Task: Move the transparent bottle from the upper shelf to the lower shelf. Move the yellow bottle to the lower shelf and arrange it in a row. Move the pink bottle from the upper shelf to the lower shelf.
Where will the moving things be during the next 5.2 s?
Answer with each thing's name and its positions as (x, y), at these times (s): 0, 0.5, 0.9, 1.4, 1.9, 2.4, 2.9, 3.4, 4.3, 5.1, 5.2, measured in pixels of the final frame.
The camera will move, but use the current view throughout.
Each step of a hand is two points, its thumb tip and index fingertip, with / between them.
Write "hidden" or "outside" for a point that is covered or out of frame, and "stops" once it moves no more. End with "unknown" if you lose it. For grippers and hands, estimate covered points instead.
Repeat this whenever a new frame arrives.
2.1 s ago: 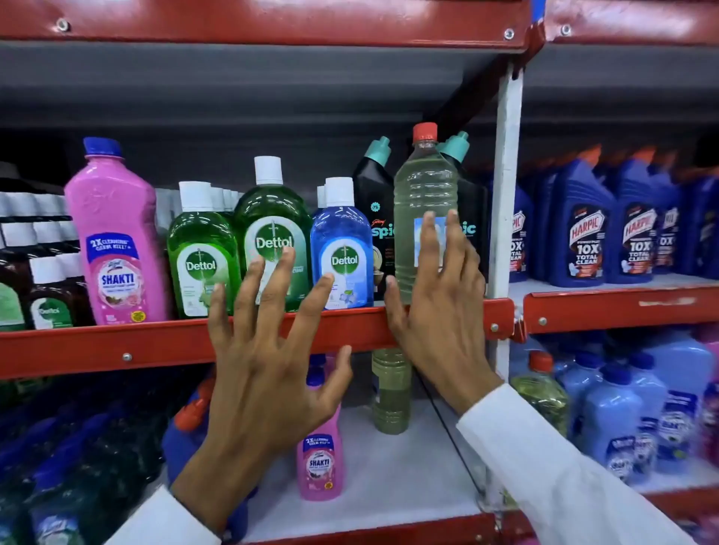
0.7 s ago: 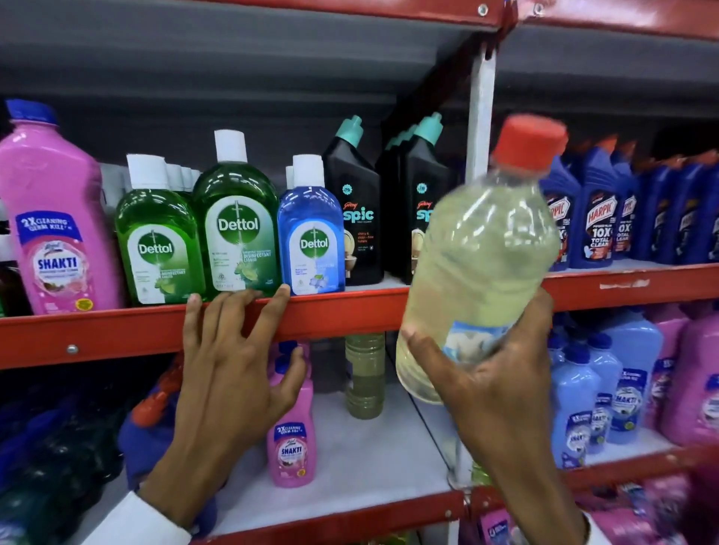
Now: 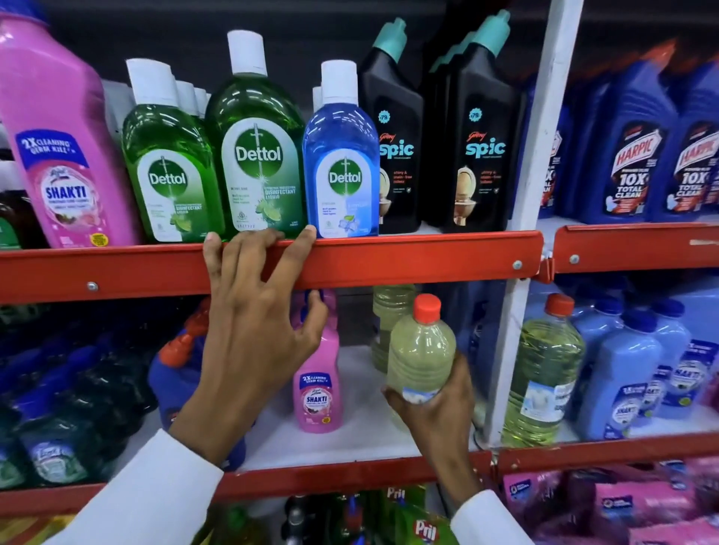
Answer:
transparent pale bottle with red cap: (420, 360) (395, 335) (399, 343) (393, 332) stops
yellow bottle with red cap: (544, 376) (544, 376) (544, 376) (544, 376) (551, 369) (587, 362) (422, 365) (417, 370) (416, 377) stops
pink Shakti bottle with blue cap: (56, 140) (56, 140) (56, 140) (56, 140) (56, 140) (56, 140) (56, 140) (56, 140) (56, 140) outside outside
left hand: (310, 289)/(298, 230) (305, 289)/(296, 231) (313, 288)/(297, 230) (334, 284)/(308, 233) (332, 285)/(295, 231) (335, 290)/(305, 236) (327, 310)/(298, 235) (327, 309)/(299, 232) (155, 324)/(101, 255) (148, 335)/(128, 257) (150, 336)/(129, 259)
right hand: (383, 394)/(430, 348) (369, 359)/(404, 330) (367, 375)/(417, 331) (524, 408)/(590, 380) (507, 405)/(547, 386) (512, 413)/(558, 380) (393, 407)/(429, 368) (387, 415)/(433, 369) (39, 197)/(44, 79) outside outside

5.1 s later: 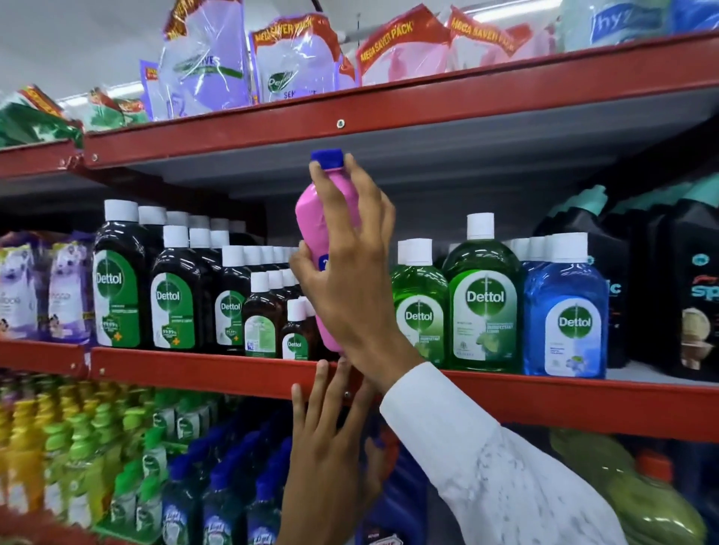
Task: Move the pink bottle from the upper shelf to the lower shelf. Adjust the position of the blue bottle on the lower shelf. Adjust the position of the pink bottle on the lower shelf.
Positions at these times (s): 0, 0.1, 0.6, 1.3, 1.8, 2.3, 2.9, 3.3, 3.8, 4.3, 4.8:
pink Shakti bottle with blue cap: (329, 249) (338, 242) (508, 511) (510, 535) (510, 540) stops
blue Harpic bottle with orange cap: (395, 511) (395, 511) (395, 511) (395, 511) (395, 511) (391, 522) (391, 521) (386, 525) stops
left hand: (373, 443)/(374, 373) (375, 445)/(372, 374) (390, 432)/(371, 361) (381, 440)/(369, 364) (383, 446)/(362, 373) outside/(368, 533) outside/(366, 541) outside outside outside outside
right hand: (309, 248)/(323, 167) (314, 242)/(334, 151) (475, 506)/(518, 435) (483, 525)/(509, 476) (479, 535)/(531, 491) outside/(419, 535) outside/(413, 542) outside outside outside outside

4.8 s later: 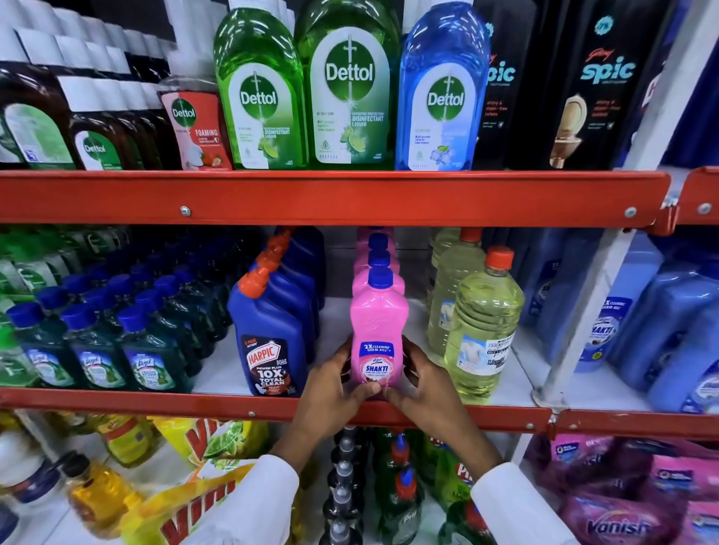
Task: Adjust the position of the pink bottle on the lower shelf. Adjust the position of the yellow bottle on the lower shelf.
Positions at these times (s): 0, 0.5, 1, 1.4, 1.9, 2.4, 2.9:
left hand: (381, 385)/(363, 346) (373, 383)/(361, 349) (378, 389)/(353, 340) (458, 390)/(446, 368) (473, 384)/(453, 339) (496, 343)/(449, 315) (477, 321)/(468, 321)
right hand: (380, 389)/(396, 335) (386, 389)/(393, 340) (397, 390)/(406, 340) (518, 392)/(522, 358) (492, 388)/(492, 344) (505, 345)/(490, 322) (501, 330)/(468, 332)

